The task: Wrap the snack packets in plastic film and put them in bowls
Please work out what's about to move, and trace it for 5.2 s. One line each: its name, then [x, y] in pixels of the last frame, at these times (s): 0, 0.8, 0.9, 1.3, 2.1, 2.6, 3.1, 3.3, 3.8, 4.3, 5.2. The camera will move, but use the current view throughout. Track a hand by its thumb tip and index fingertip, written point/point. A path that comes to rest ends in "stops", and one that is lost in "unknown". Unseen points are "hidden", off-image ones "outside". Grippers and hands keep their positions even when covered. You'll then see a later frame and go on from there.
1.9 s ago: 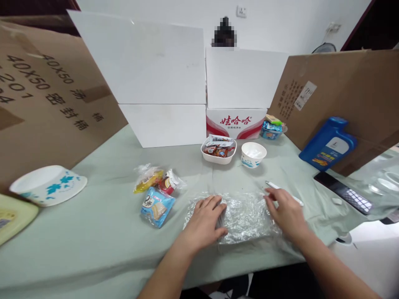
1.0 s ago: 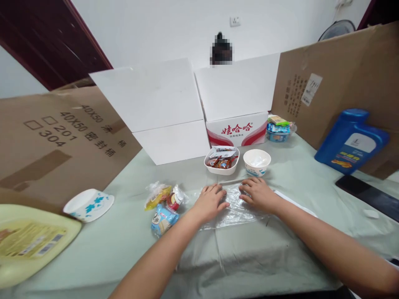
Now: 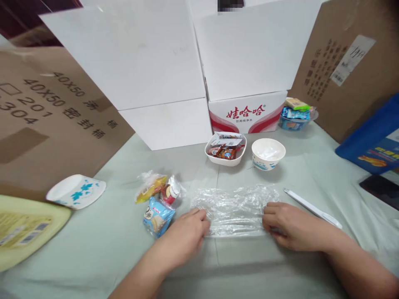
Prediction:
clear plastic film sheet: [235, 212] [234, 204] [235, 205] [238, 200] [260, 239] [256, 236] [249, 209] [246, 211] [245, 206] [238, 202] [236, 202]
left hand: [197, 235]/[202, 242] [199, 197]/[202, 187] [212, 203]/[215, 194] [215, 209]/[215, 197] [247, 275]/[270, 271] [246, 274]/[267, 262] [237, 227]/[236, 213] [235, 233]/[241, 220] [234, 228]/[240, 230] [230, 223]/[235, 221] [232, 231]/[233, 195]
right hand: [279, 233]/[272, 237] [267, 194]/[265, 186] [257, 211]/[252, 192] [269, 212]/[260, 201] [254, 229]/[247, 224] [236, 209]/[238, 201] [242, 179]/[248, 181] [240, 185]/[243, 184] [245, 181]/[244, 179] [245, 226]/[244, 207] [241, 197]/[239, 200]

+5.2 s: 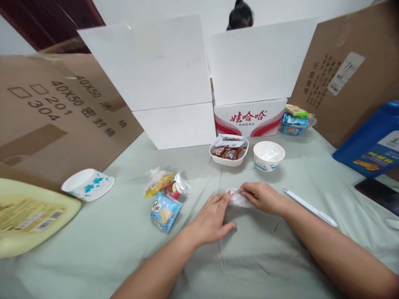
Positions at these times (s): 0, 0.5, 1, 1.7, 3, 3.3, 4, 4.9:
clear plastic film sheet: [238, 199] [236, 199] [230, 200] [263, 141] [270, 154] stops
clear plastic film sheet: [165, 212] [165, 212] [165, 212] hidden [235, 210] [235, 204] [235, 195] [223, 198]
blue snack packet: [166, 212] [166, 212] [166, 212] hidden [234, 212] [232, 207] [233, 196] [232, 193]
film-wrapped yellow snack packet: [158, 183] [158, 183] [158, 183] [156, 191] stops
white utility knife: [310, 208] [310, 208] [310, 208] [310, 208] [291, 192] [296, 192] stops
left hand: [234, 225]/[235, 192] [232, 221]/[236, 206] [223, 209]/[221, 209] [191, 207]/[193, 212] [231, 219]/[230, 192] [228, 211]/[224, 184] [217, 195]/[220, 195] [204, 188]/[209, 188]
right hand: [243, 193]/[241, 196] [240, 193]/[240, 189] [235, 209]/[229, 203] [267, 149]/[259, 145] [268, 194]/[253, 194] [245, 198]/[240, 185] [252, 177]/[251, 178] [247, 184]/[245, 185]

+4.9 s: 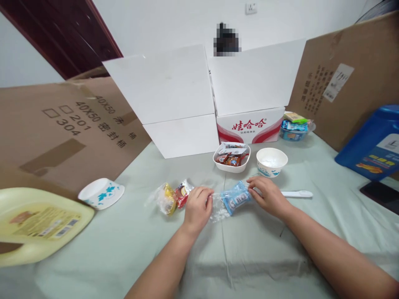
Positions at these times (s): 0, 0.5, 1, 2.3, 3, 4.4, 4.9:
clear plastic film sheet: [228, 203] [223, 215] [240, 193] [239, 211] [246, 210] [248, 231] [251, 232]
blue snack packet: [236, 199] [232, 203] [240, 198] [241, 214] [241, 147] [231, 149] [231, 149]
left hand: [209, 194]/[214, 194] [208, 196]/[210, 189] [231, 211]/[234, 204] [218, 208]/[228, 205] [230, 246]/[231, 202] [233, 239]/[233, 202] [222, 267]/[226, 236]
right hand: [251, 189]/[249, 190] [241, 199]/[240, 190] [267, 173]/[265, 171] [246, 211]/[242, 200] [242, 156]/[244, 139] [259, 206]/[256, 187] [289, 251]/[275, 221]

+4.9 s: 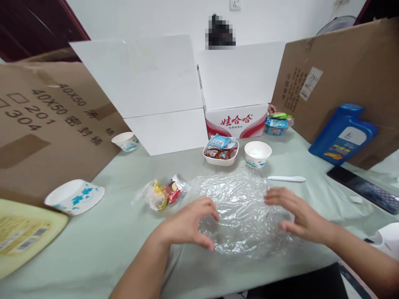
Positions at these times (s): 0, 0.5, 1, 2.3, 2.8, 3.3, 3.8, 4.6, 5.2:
clear plastic film sheet: [242, 216] [242, 210] [230, 201] [241, 206] [241, 209] [245, 210] [244, 204] [243, 199] [239, 197]
left hand: [217, 249]/[219, 222] [210, 233]/[210, 232] [201, 194]/[203, 196] [229, 227]/[229, 199] [227, 231]/[225, 197] [215, 233]/[217, 221] [207, 204]/[209, 205] [208, 198]/[208, 198] [215, 201]/[217, 195]
right hand: [274, 226]/[262, 203] [288, 229]/[280, 227] [259, 187]/[256, 179] [269, 178]/[268, 174] [257, 206]/[250, 187] [285, 240]/[273, 212] [285, 205]/[281, 203] [277, 186]/[279, 184] [256, 228]/[252, 196]

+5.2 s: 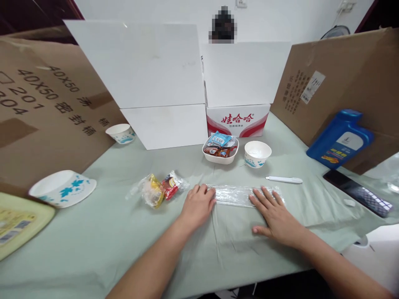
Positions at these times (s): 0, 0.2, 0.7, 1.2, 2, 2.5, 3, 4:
clear plastic film sheet: [237, 196] [239, 199] [246, 228] [236, 205] [237, 205] [233, 194] [232, 197] [227, 192]
left hand: [213, 199]/[215, 193] [210, 196]/[214, 187] [231, 235]/[243, 232] [226, 221]/[239, 227] [230, 220]/[231, 199] [229, 208]/[232, 210] [224, 206]/[227, 186] [225, 207]/[230, 201]
right hand: [253, 227]/[250, 195] [271, 243]/[266, 211] [277, 265]/[257, 267] [229, 189]/[229, 186] [231, 184]/[231, 184] [241, 222]/[232, 202] [236, 193]/[233, 189] [229, 196]/[222, 191]

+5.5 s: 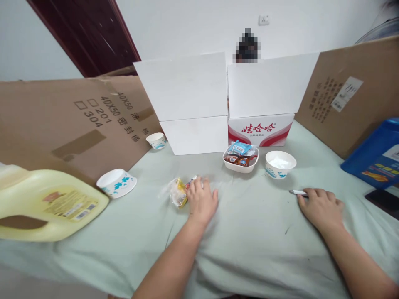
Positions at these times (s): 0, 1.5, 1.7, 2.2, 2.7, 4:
red snack packet: [192, 183] [248, 209] [250, 217] [253, 205] [257, 202] [259, 203]
clear plastic film sheet: [195, 181] [248, 205] [250, 216] [254, 201] [261, 198] [252, 215]
left hand: [214, 190]/[210, 179] [237, 202]/[239, 203] [245, 214]/[249, 209] [230, 196]/[229, 197] [238, 208]/[241, 200] [245, 248]/[245, 195]
right hand: [300, 195]/[304, 193] [274, 201]/[274, 189] [249, 226]/[246, 202] [280, 197]/[277, 196] [264, 221]/[258, 215] [266, 210]/[258, 200]

